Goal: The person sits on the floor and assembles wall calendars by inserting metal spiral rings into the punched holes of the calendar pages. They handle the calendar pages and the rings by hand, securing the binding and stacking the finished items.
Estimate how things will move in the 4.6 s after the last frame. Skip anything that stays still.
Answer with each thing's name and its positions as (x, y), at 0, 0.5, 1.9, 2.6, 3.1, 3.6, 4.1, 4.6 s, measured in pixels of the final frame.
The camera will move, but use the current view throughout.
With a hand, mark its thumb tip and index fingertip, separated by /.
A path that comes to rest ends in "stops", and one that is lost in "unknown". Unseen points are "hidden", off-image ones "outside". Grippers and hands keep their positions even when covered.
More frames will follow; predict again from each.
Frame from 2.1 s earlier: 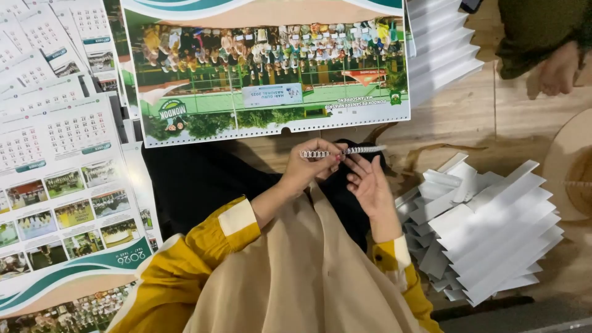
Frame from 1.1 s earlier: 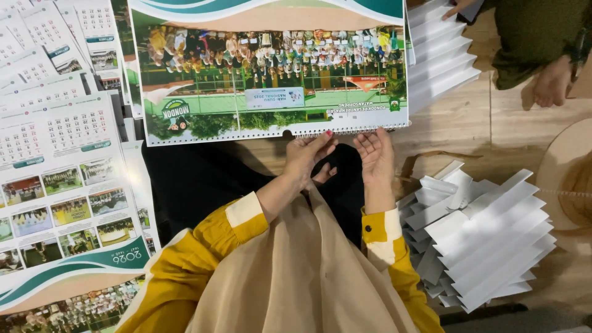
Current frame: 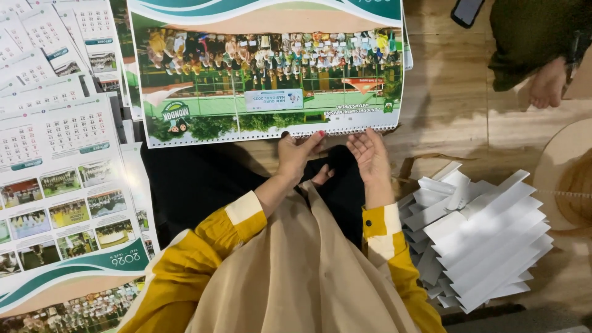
left hand: (325, 131)/(316, 138) (322, 132)/(306, 139) (319, 126)/(308, 137) (317, 126)/(305, 138) (319, 134)/(303, 147) (327, 127)/(312, 139) (317, 127)/(294, 127) (318, 127)/(312, 133)

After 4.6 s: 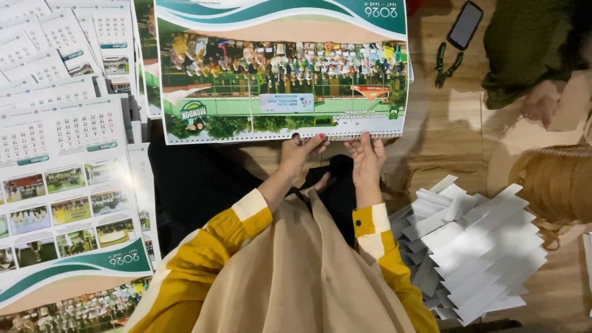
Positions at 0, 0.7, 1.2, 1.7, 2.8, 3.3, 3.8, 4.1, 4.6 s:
2026 wall calendar with green photo cover: (282, 65) (285, 59) (302, 32) (294, 35) (305, 38) (320, 42) (316, 48) (313, 52) (314, 57)
white spiral binding wire: (353, 137) (349, 139) (357, 141) (347, 142) (366, 142) (417, 103) stops
white accordion-folded paper sheet: (487, 253) (487, 253) (487, 253) (487, 253) (487, 253) (487, 253) (487, 253) (500, 261) (491, 246)
left hand: (323, 133)/(316, 139) (324, 139)/(307, 147) (323, 135)/(305, 144) (320, 135)/(304, 144) (303, 132)/(295, 134) (269, 111)/(264, 113) (268, 108)/(265, 112) (261, 117)/(262, 116) (248, 118)/(249, 123)
right hand: (364, 131)/(367, 141) (360, 130)/(361, 140) (358, 140)/(357, 138) (371, 135)/(367, 136) (385, 138)/(386, 149) (521, 235)/(521, 232) (481, 294)/(482, 309) (489, 309)/(490, 315) (469, 267)/(472, 283)

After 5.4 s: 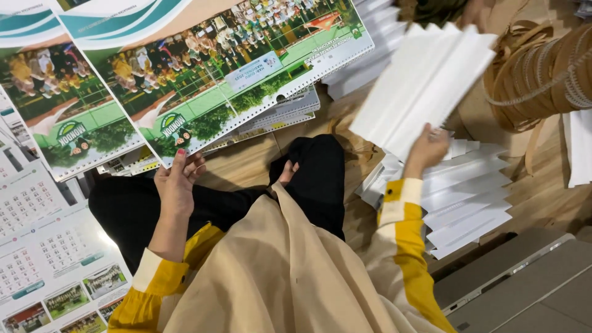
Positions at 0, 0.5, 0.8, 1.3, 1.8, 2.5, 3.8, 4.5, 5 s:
2026 wall calendar with green photo cover: (208, 56) (211, 50) (217, 45) (226, 50) (226, 50) (226, 50) (219, 42) (223, 46) (226, 44)
white spiral binding wire: hidden hidden hidden (416, 114) (285, 150) (242, 142) (232, 132) (235, 135) (237, 135)
white accordion-folded paper sheet: (424, 88) (411, 67) (360, 81) (367, 86) stops
left hand: (183, 150)/(186, 155) (213, 145)/(222, 148) (210, 153)/(218, 154) (221, 159)/(225, 160) (254, 167)/(250, 156) (213, 160)/(211, 153) (200, 150)/(202, 153) (196, 149)/(193, 153) (200, 148)/(199, 160)
right hand: (428, 125)/(432, 131) (412, 110)/(415, 117) (382, 115)/(383, 119) (390, 126)/(380, 126) (267, 160)/(259, 153) (261, 132)/(254, 132) (244, 123)/(252, 131) (262, 111)/(273, 117) (265, 107)/(276, 115)

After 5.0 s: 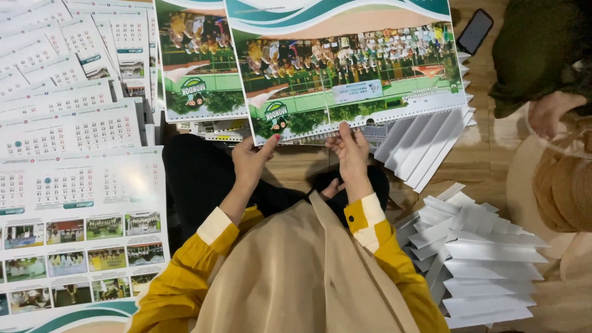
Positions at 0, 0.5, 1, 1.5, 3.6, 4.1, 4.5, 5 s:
2026 wall calendar with green photo cover: (344, 60) (334, 64) (293, 61) (277, 24) (105, 124) stops
white spiral binding wire: (421, 113) (405, 126) (349, 158) (283, 156) hidden hidden hidden hidden
white spiral binding wire: (310, 139) (292, 143) (224, 150) (168, 107) hidden hidden hidden hidden
left hand: (276, 138)/(269, 148) (255, 134)/(257, 143) (255, 140)/(248, 156) (246, 126)/(234, 123) unknown
right hand: (343, 123)/(348, 134) (317, 134)/(325, 142) (405, 158)/(388, 156) (355, 161)/(339, 154) outside/(589, 107) unknown

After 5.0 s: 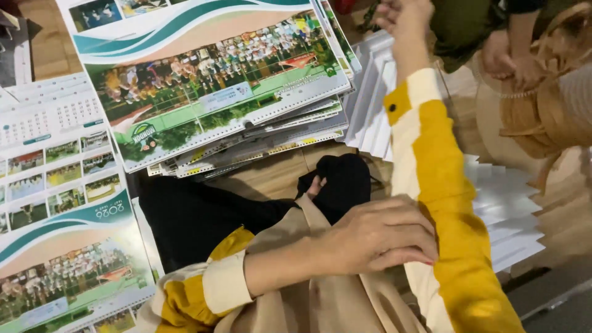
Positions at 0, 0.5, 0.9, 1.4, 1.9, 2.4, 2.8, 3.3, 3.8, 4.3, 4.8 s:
2026 wall calendar with green photo cover: (208, 60) (208, 60) (208, 60) (208, 60) (208, 60) (208, 79) (199, 81) (206, 81) (208, 78) (173, 79) (207, 74)
left hand: (430, 263)/(436, 258) (320, 149)/(318, 137) (272, 118)/(255, 87) (271, 118)/(253, 85) (286, 113)/(265, 85) (294, 110)/(274, 82) (265, 85)/(287, 52) (286, 106)/(291, 91) (289, 111)/(286, 95) (251, 62)/(250, 41) (281, 106)/(286, 99)
right hand: outside (357, 54)/(346, 57) (310, 114)/(301, 103) (311, 124)/(295, 108) (311, 120)/(296, 108) (312, 121)/(298, 108) (309, 125)/(300, 105) (312, 126)/(300, 109) (311, 124)/(301, 108) (310, 126)/(301, 111) (317, 132)/(300, 109)

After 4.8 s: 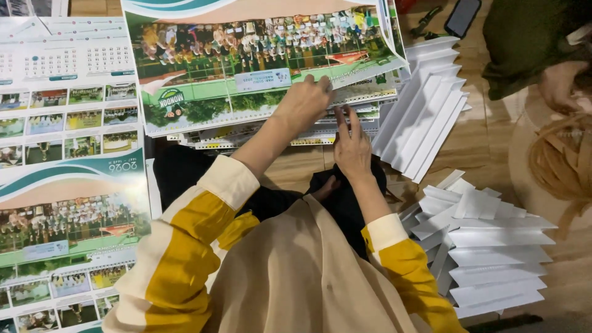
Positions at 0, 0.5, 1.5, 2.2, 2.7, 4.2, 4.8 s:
2026 wall calendar with green photo cover: (259, 57) (221, 52) (258, 54) (259, 48) hidden (254, 51) (167, 4)
left hand: (319, 103)/(325, 97) (300, 34)/(309, 31) (326, 92)/(336, 83) (317, 69)/(319, 69) unknown

